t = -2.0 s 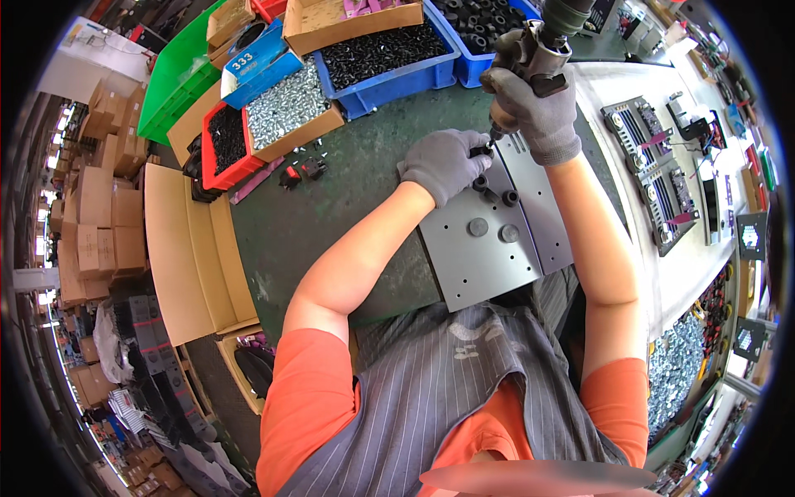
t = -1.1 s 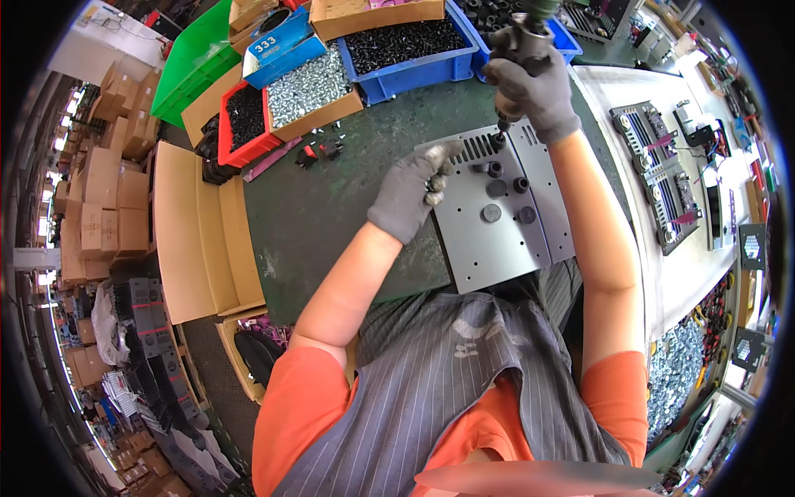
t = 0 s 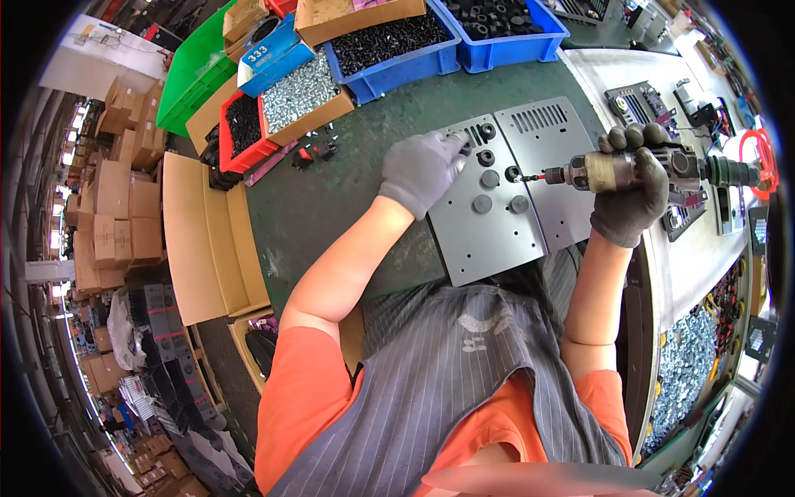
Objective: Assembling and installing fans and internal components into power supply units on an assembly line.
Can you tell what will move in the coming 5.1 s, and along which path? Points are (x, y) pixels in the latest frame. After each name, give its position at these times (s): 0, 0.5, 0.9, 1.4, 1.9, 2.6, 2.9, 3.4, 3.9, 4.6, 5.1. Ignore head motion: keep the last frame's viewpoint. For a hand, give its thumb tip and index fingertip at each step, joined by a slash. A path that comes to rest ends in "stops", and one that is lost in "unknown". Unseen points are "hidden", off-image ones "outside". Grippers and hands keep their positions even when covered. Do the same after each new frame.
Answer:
pneumatic screwdriver: (627, 171) (605, 71) (540, 41) (552, 48) (630, 211) (650, 181) (668, 146) (625, 59) (599, 42) (646, 236) (656, 260)
black rubber foot: (465, 149) (507, 120) (513, 120) stops
black rubber foot: (486, 158) (486, 158) (486, 158) (486, 158) (486, 158) (487, 158) (523, 119) (566, 112) stops
handful of silver screws: hidden hidden hidden (433, 175) (484, 218) hidden hidden hidden (485, 93) (501, 238) (511, 252)
left hand: (462, 162)/(462, 142) (508, 131)/(502, 119) (507, 125)/(500, 110) (434, 144)/(450, 133) (478, 185)/(501, 193) (486, 172)/(493, 150) (520, 132)/(523, 118) (566, 122)/(559, 111) (494, 78)/(506, 73) (506, 205)/(533, 216) (519, 219)/(542, 235)
right hand: (646, 160)/(649, 123) (580, 55)/(585, 35) (508, 48)/(513, 32) (524, 41)/(523, 16) (634, 226)/(662, 164) (678, 174)/(672, 140) (679, 130)/(679, 108) (601, 46)/(607, 34) (573, 41)/(576, 31) (672, 260)/(693, 194) (676, 275)/(689, 230)

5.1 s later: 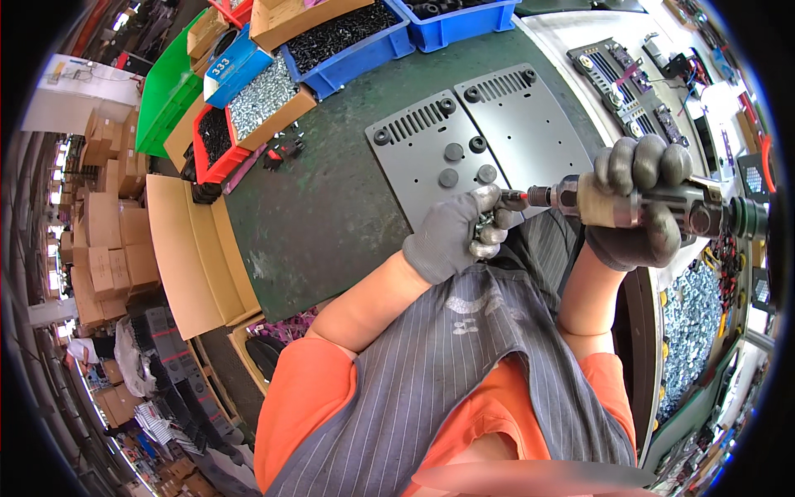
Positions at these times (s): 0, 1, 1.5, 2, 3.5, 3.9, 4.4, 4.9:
pneumatic screwdriver: (634, 205) (681, 161) (663, 140) (654, 127) (658, 216) (656, 206) (602, 151) (621, 161)
black rubber foot: (477, 144) (588, 172) stops
black rubber foot: (487, 174) (487, 174) (487, 174) hidden (494, 171) (521, 186) (530, 198) (531, 199)
handful of silver screws: (483, 221) hidden hidden (504, 130) hidden hidden hidden (464, 181)
left hand: (487, 186)/(514, 200) (591, 181)/(583, 166) (593, 184)/(580, 170) (509, 111)/(524, 108) (499, 184)/(494, 167) (521, 197)/(516, 176) (532, 210)/(523, 193) (477, 154)/(493, 147)
right hand: (659, 218)/(666, 169) (678, 143)/(684, 117) (648, 132)/(652, 104) (635, 123)/(635, 92) (684, 218)/(688, 165) (667, 200)/(674, 149) (566, 158)/(571, 117) (603, 166)/(603, 102)

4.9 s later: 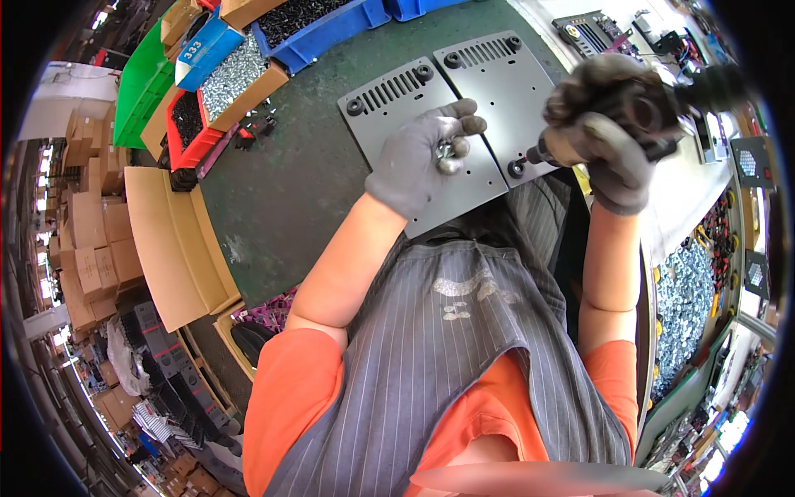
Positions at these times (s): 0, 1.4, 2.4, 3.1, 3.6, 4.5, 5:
pneumatic screwdriver: (615, 122) (633, 185) (571, 142) (609, 170) (601, 179) (575, 192) (497, 196)
black rubber foot: hidden (425, 142) (488, 182) (489, 183) (489, 183) (489, 183) hidden
black rubber foot: (434, 119) (434, 119) (434, 119) (434, 119) (434, 119) (395, 176) (424, 217)
handful of silver screws: (443, 149) hidden hidden (421, 172) (445, 192) hidden hidden
left hand: (456, 120)/(474, 114) (432, 163)/(422, 137) (487, 190)/(485, 166) (428, 143)/(431, 130) (441, 153)/(471, 166) (411, 175)/(405, 166) (432, 231)/(428, 202)
right hand: (595, 127)/(592, 59) (672, 202)/(679, 132) (531, 145)/(539, 99) (626, 180)/(643, 89) (643, 205)/(657, 121) (601, 200)/(608, 117) (479, 205)/(483, 128)

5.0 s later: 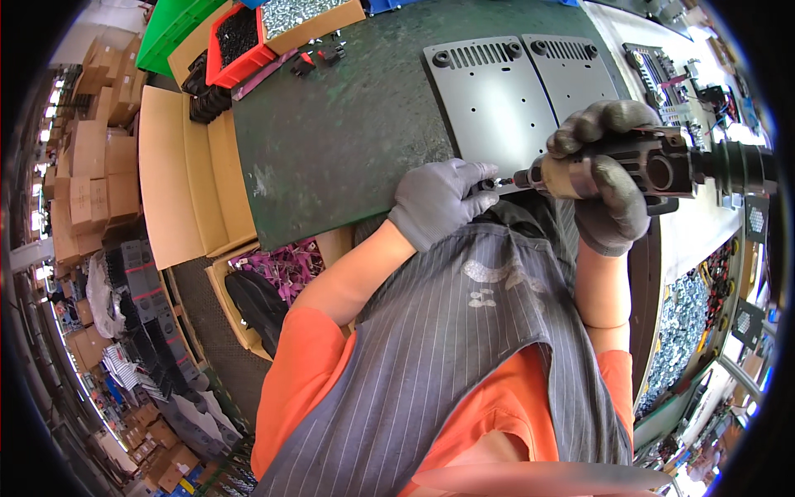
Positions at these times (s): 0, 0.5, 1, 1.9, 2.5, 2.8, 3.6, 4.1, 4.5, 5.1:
pneumatic screwdriver: (615, 168) (565, 126) (648, 198) (512, 143) (521, 140) (520, 138) (521, 144) (557, 230) (573, 249) (583, 276)
small black screw: hidden hidden hidden hidden hidden hidden (231, 42) (492, 121) (533, 138) (569, 185)
left hand: (493, 199)/(492, 171) (500, 196)/(485, 173) (544, 232)/(532, 164) outside (255, 51)/(247, 48) (244, 42)/(239, 40) (231, 34)/(235, 23) (469, 96)/(497, 109) (522, 113)/(542, 129) (477, 94)/(493, 77)
right hand: (597, 171)/(614, 108) (504, 144)/(504, 109) (637, 239)/(630, 131) (510, 156)/(493, 134) (526, 154)/(500, 132) (525, 155)/(499, 134) (518, 155)/(496, 131) (554, 278)/(532, 207) (568, 290)/(555, 222) (573, 303)/(578, 254)

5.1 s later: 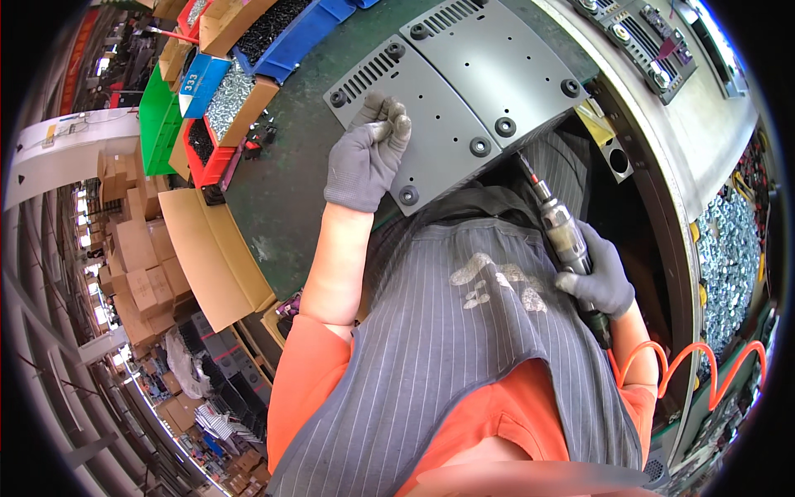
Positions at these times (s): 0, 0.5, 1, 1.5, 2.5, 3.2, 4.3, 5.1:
pneumatic screwdriver: (569, 248) (561, 241) (562, 236) (487, 231) (481, 246) (545, 221) (510, 214) (514, 218)
gray vented metal chassis: (416, 122) (416, 122) (416, 122) (416, 122) (416, 122) (409, 127) (384, 100) (373, 99)
small black screw: (519, 154) (520, 154) (519, 151) (412, 144) (405, 166) (471, 98) (413, 101) (405, 98)
left hand: (376, 116)/(382, 92) (383, 110)/(403, 97) (387, 109)/(406, 98) (384, 124)/(413, 140) (393, 142)/(408, 157) (416, 230)/(394, 221) (397, 131)/(374, 115) (395, 127)/(367, 112)
right hand: (557, 285)/(561, 224) (553, 272)/(558, 215) (558, 269)/(562, 210) (500, 282)/(487, 207) (496, 295)/(474, 220) (547, 266)/(521, 189) (513, 269)/(494, 194) (508, 256)/(486, 180)

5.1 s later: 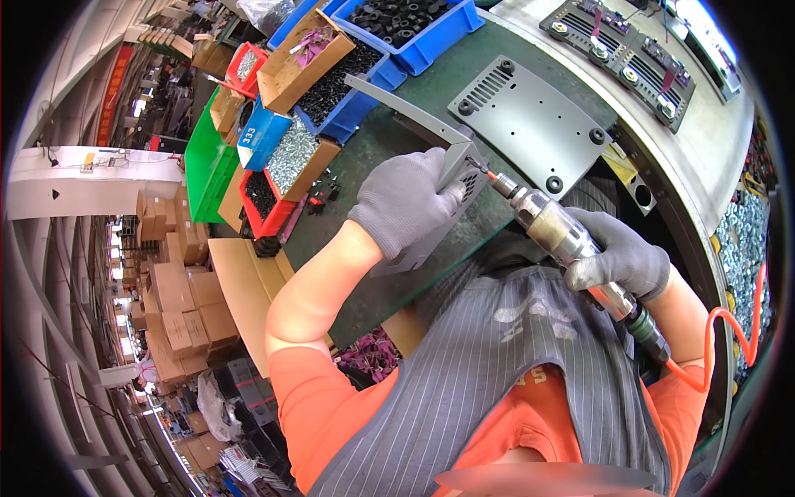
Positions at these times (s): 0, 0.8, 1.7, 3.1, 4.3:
pneumatic screwdriver: (571, 248) (693, 265) (664, 187) stops
gray vented metal chassis: (432, 162) (423, 190) (417, 177) (430, 175) (430, 175)
gray vented metal chassis: (530, 127) (530, 127) (530, 127) (512, 111) (552, 131)
red and black rocker switch: hidden hidden hidden (318, 190) (577, 84)
left hand: (460, 186)/(434, 174) (406, 237)/(395, 216) (371, 252)/(356, 245) (324, 183)/(312, 176) (578, 105)/(538, 75)
right hand: (566, 284)/(539, 227) (674, 235)/(671, 246) (554, 213)/(546, 219) (570, 166)/(573, 134) (588, 95)/(578, 65)

